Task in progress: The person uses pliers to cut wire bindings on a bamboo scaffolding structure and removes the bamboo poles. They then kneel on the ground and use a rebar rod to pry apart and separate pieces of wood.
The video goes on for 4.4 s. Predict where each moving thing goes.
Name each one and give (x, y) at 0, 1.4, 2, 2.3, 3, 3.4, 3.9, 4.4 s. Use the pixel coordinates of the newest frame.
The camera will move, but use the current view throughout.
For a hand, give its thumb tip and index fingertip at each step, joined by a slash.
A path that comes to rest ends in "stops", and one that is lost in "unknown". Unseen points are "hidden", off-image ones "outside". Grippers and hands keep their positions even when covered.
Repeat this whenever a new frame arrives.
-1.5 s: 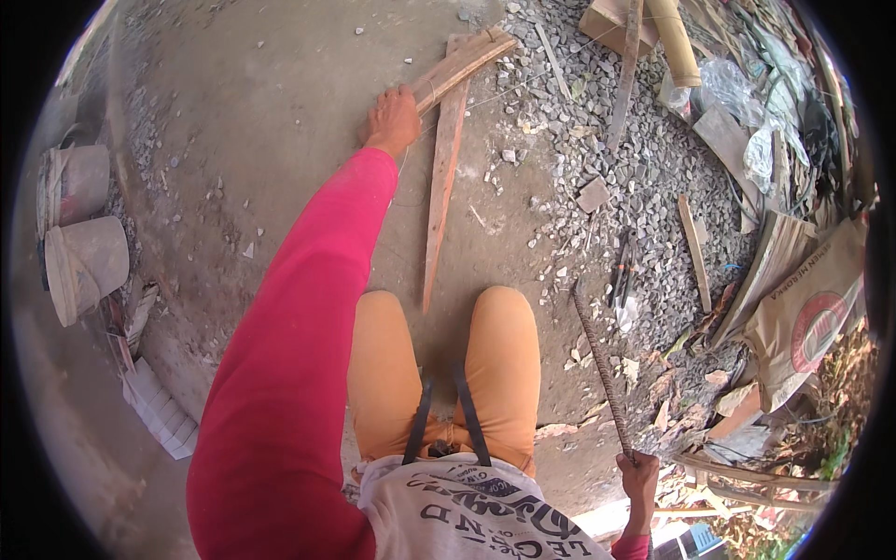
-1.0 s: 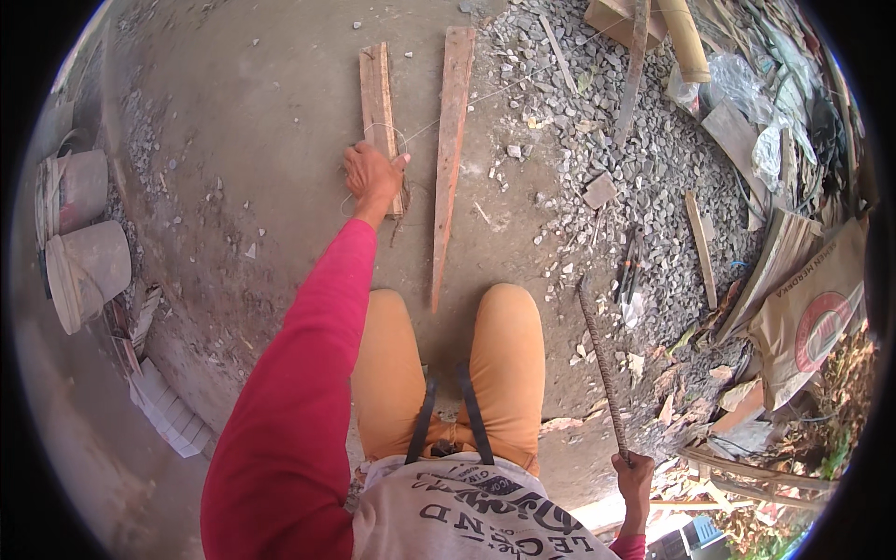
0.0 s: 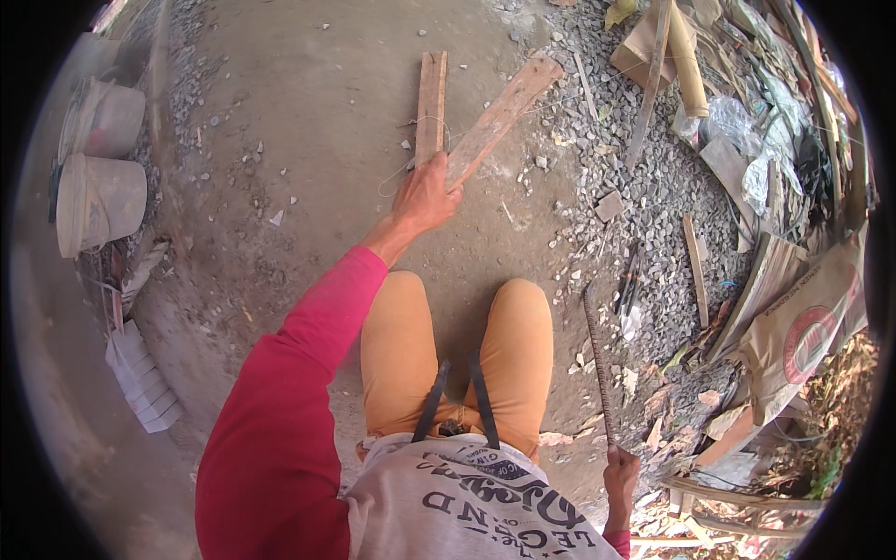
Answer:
long tapered wooden plank: (463, 158) (419, 150) (420, 151) (418, 152) (416, 151) (420, 143) (438, 137) (435, 144)
rebar pry bar: (602, 378) (530, 205) (531, 215) (524, 217) (516, 210) (525, 184) (551, 158) (540, 170)
left hand: (456, 188)/(441, 167) (425, 174)/(408, 172) (424, 175)/(406, 172) (425, 176)/(405, 172) (424, 169)/(402, 174) (431, 156)/(407, 164) (458, 146)/(430, 151) (449, 155)/(415, 150)
right hand: (612, 446)/(614, 463) (547, 247)/(550, 214) (545, 254)/(548, 222) (536, 255)/(540, 226) (528, 258)/(537, 245) (546, 230)/(554, 220) (574, 187)/(579, 178) (563, 199)/(566, 191)

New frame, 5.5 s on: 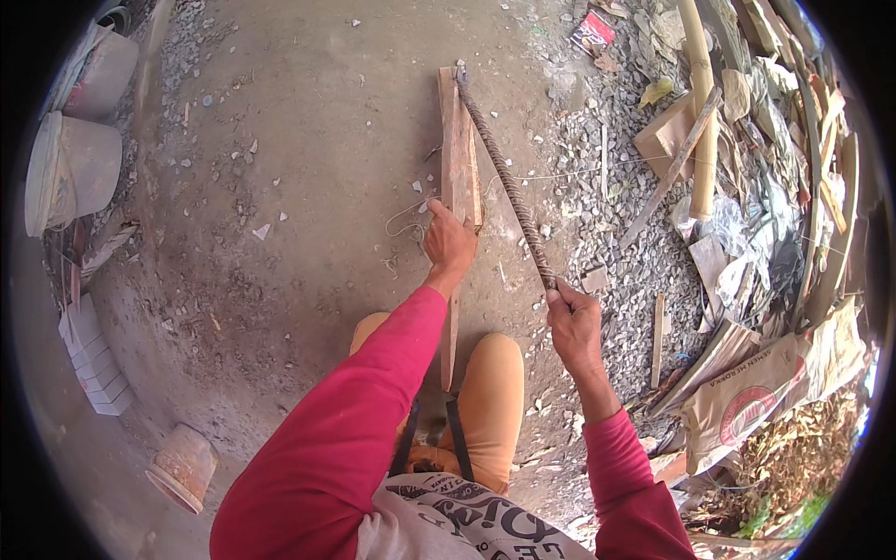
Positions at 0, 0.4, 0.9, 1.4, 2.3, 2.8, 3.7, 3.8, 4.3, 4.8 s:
long tapered wooden plank: (454, 200) (457, 201) (461, 211) (477, 201) (423, 159) (413, 147) (425, 139) (425, 142) (427, 143) (434, 140)
rebar pry bar: (540, 262) (579, 269) (590, 266) (623, 251) (636, 216) (639, 211) (596, 234) (584, 232) (621, 211) (611, 203)
left hand: (466, 220)/(437, 207) (474, 219)/(447, 210) (476, 223)/(467, 206) (495, 216)/(481, 210) (417, 191)/(405, 184) (408, 172)/(396, 170) (412, 169)/(410, 161) (416, 175)/(409, 164) (417, 173)/(410, 162) (423, 174)/(420, 165)
right hand: (550, 291)/(554, 281) (584, 278)/(575, 292) (595, 279)/(588, 302) (626, 252)/(628, 284) (634, 217)/(637, 243) (637, 211)/(639, 236) (595, 240)/(600, 271) (582, 244)/(583, 268) (616, 233)/(612, 206) (606, 214)/(597, 209)

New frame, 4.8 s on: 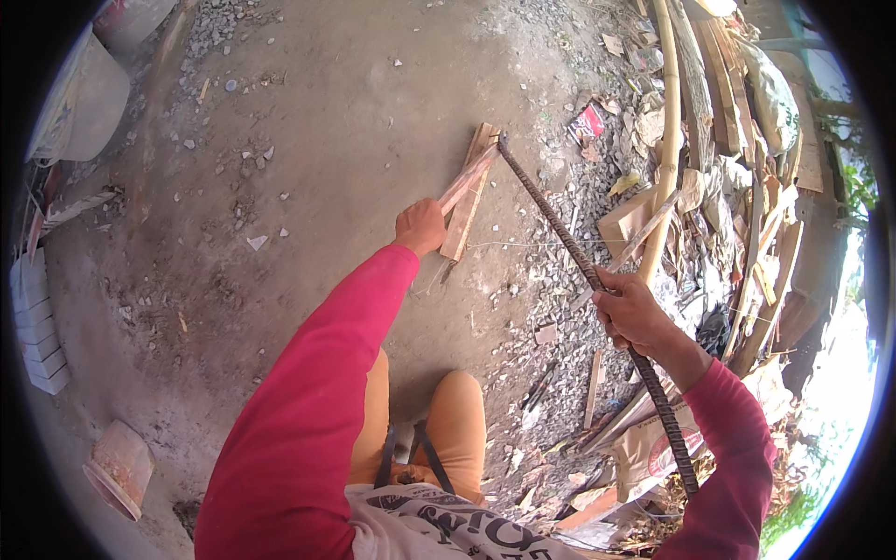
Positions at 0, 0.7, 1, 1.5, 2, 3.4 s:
long tapered wooden plank: (449, 199) (453, 207) (446, 213) (450, 209) (449, 207) (407, 235)
rebar pry bar: (599, 288) (581, 308) (562, 318) (532, 307) (508, 309) (519, 381)
left hand: (435, 227)/(431, 217) (439, 233)/(432, 221) (435, 237)/(427, 225) (429, 224)/(427, 216) (427, 220)/(424, 212) (401, 261)/(385, 246)
right hand: (596, 296)/(587, 290) (575, 314)/(578, 298) (564, 331)/(569, 303) (527, 346)/(540, 316) (500, 348)/(515, 323) (509, 443)/(497, 445)

